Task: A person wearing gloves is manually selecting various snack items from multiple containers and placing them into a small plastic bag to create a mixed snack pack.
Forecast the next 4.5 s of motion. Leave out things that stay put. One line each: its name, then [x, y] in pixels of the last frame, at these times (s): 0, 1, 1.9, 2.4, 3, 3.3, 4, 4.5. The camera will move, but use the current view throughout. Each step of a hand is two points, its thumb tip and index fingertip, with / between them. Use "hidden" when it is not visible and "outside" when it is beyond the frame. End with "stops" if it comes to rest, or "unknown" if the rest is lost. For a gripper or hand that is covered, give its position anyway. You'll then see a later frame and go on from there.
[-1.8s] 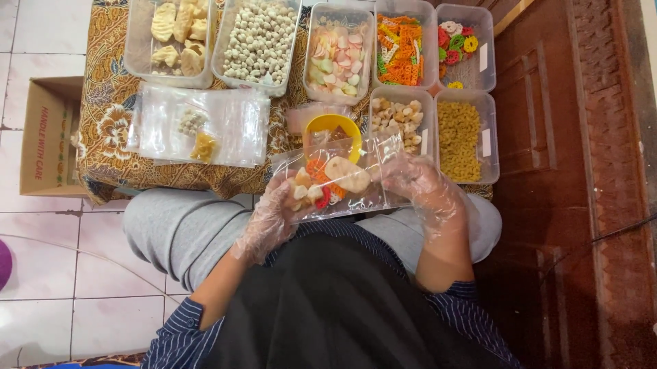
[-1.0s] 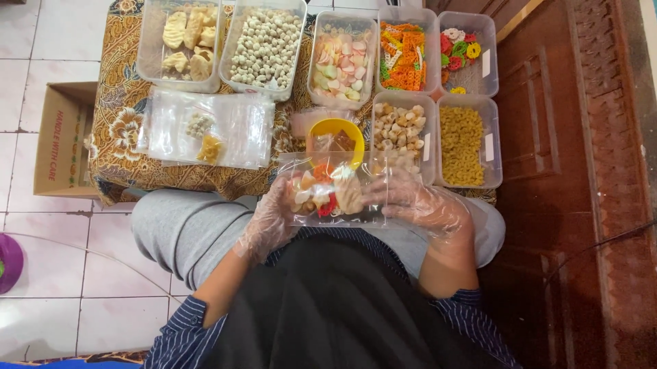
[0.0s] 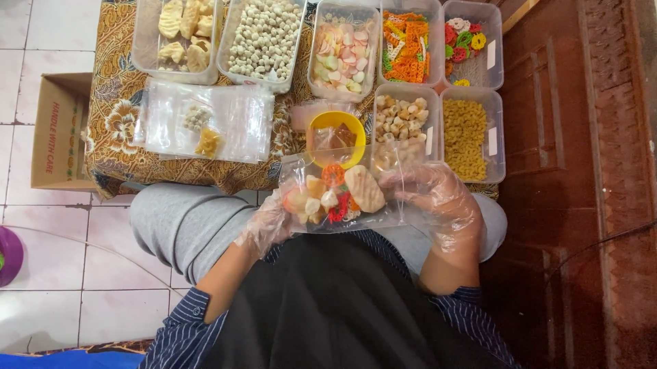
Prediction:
clear plastic bag of mixed snacks: [341, 193] [348, 183] [343, 191] [344, 189] [341, 196] [338, 197] [323, 177] [305, 166]
left hand: [293, 187]/[306, 186] [302, 178]/[301, 177] [306, 190]/[305, 174] [294, 186]/[305, 170] [294, 187]/[298, 172] [288, 184]/[296, 171] [262, 164]/[287, 169] [249, 173]/[254, 158]
right hand: [394, 198]/[386, 184] [395, 185]/[386, 176] [385, 202]/[374, 187] [382, 207]/[389, 186] [370, 215]/[357, 204] [366, 216]/[348, 195] [413, 181]/[410, 162] [444, 167]/[445, 151]

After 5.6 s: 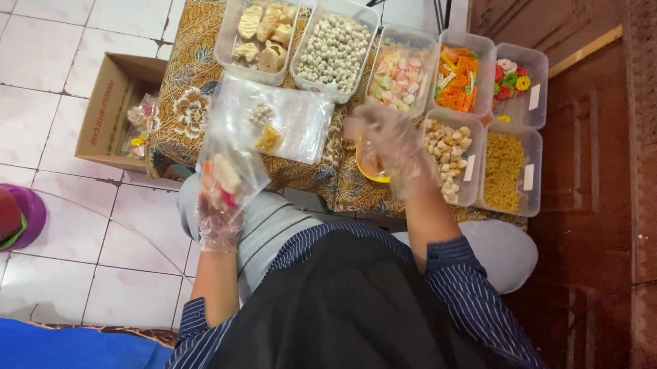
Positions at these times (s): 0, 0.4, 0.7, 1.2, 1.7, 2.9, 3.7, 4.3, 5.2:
clear plastic bag of mixed snacks: [230, 174] [220, 180] [236, 176] [273, 180] [307, 172] [327, 186] [322, 187] [234, 177] [283, 178]
small packet of yellow macaroni: [269, 137] [269, 137] [289, 139] [340, 143] [362, 169] [355, 201] [339, 203] [244, 183] [305, 174]
small packet of white balls: [260, 113] [260, 113] [260, 113] [260, 113] [260, 113] [260, 113] [260, 113] [260, 113] [342, 144]
left hand: [202, 190]/[209, 162] [193, 183]/[216, 161] [201, 181]/[220, 161] [238, 190]/[241, 170] [270, 185]/[262, 166] [283, 189]/[283, 173] [276, 191]/[279, 174] [197, 185]/[205, 169] [238, 184]/[234, 159]
right hand: [350, 128]/[349, 119] [281, 143]/[294, 120] [269, 139]/[270, 126] [338, 143]/[351, 121] [379, 150]/[380, 153] [354, 207]/[347, 183] [335, 208]/[324, 184] [321, 132]/[312, 101] [348, 153]/[348, 128]

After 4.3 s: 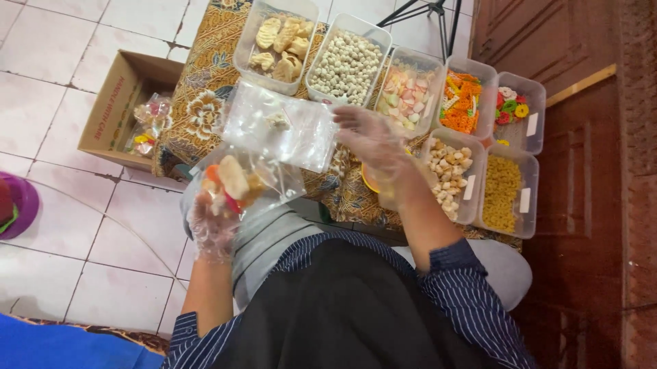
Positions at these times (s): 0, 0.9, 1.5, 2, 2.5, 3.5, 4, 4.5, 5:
clear plastic bag of mixed snacks: [244, 179] [293, 183] [349, 199] [356, 198] [342, 211] [296, 191] [336, 192] [362, 206] [363, 204]
small packet of yellow macaroni: [254, 186] [316, 181] hidden hidden hidden hidden hidden hidden hidden
small packet of white balls: [276, 123] [357, 154] [373, 188] [379, 192] [351, 189] [313, 186] [354, 187] [376, 201] [373, 199]
brown seasoning sachet: hidden hidden hidden hidden hidden [383, 172] [408, 176] [406, 192] [414, 185]
left hand: [207, 185]/[216, 169] [249, 186]/[246, 162] [306, 199]/[306, 178] [318, 195]/[316, 175] [303, 205]/[305, 187] [257, 195]/[270, 189] [293, 193]/[302, 189] [319, 196]/[327, 195] [313, 196]/[322, 190]
right hand: [335, 141]/[329, 111] [361, 163]/[362, 140] [386, 205]/[374, 192] [388, 198]/[382, 187] [370, 219]/[351, 208] [389, 165]/[393, 160] [418, 178]/[428, 179] [408, 209]/[406, 196] [424, 200]/[425, 182]

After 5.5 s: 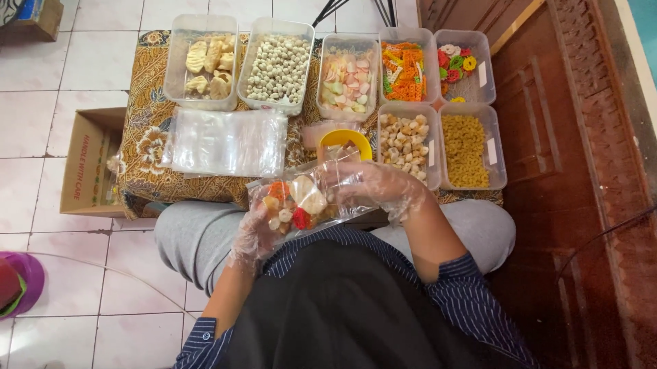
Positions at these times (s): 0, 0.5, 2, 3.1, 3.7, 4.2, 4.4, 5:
clear plastic bag of mixed snacks: [310, 198] [272, 188] [297, 197] [311, 195] [330, 193] [339, 215] [333, 214] [344, 213]
brown seasoning sachet: [331, 178] [306, 158] hidden hidden hidden hidden hidden hidden
seasoning sachet: hidden [344, 153] [320, 170] [329, 173] hidden hidden hidden hidden
left hand: [268, 207]/[270, 187] [235, 204]/[244, 195] [252, 202]/[268, 193] [272, 204]/[277, 190] [295, 207]/[261, 161] [344, 207]/[352, 204] [345, 218]/[350, 209] [335, 220]/[346, 205]
right hand: [335, 189]/[316, 168] [357, 138]/[349, 128] [333, 173]/[326, 163] [359, 182]/[340, 164] [362, 200]/[347, 197] [367, 206]/[344, 214] [361, 201]/[352, 181] [363, 201]/[356, 204]

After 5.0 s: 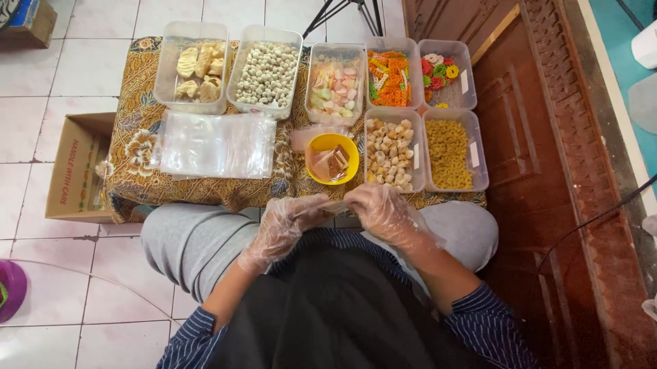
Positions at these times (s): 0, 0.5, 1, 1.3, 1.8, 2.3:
clear plastic bag of mixed snacks: [331, 210] [319, 216] [312, 214] [311, 213] [313, 213] [306, 214]
left hand: [322, 217]/[332, 202] [310, 222]/[322, 208] [313, 217]/[316, 206] [310, 217]/[312, 209] [315, 214]/[316, 208] [306, 206]/[307, 205]
right hand: [350, 199]/[343, 202] [331, 207]/[329, 208] [317, 204]/[315, 203] [312, 207]/[308, 206] stops

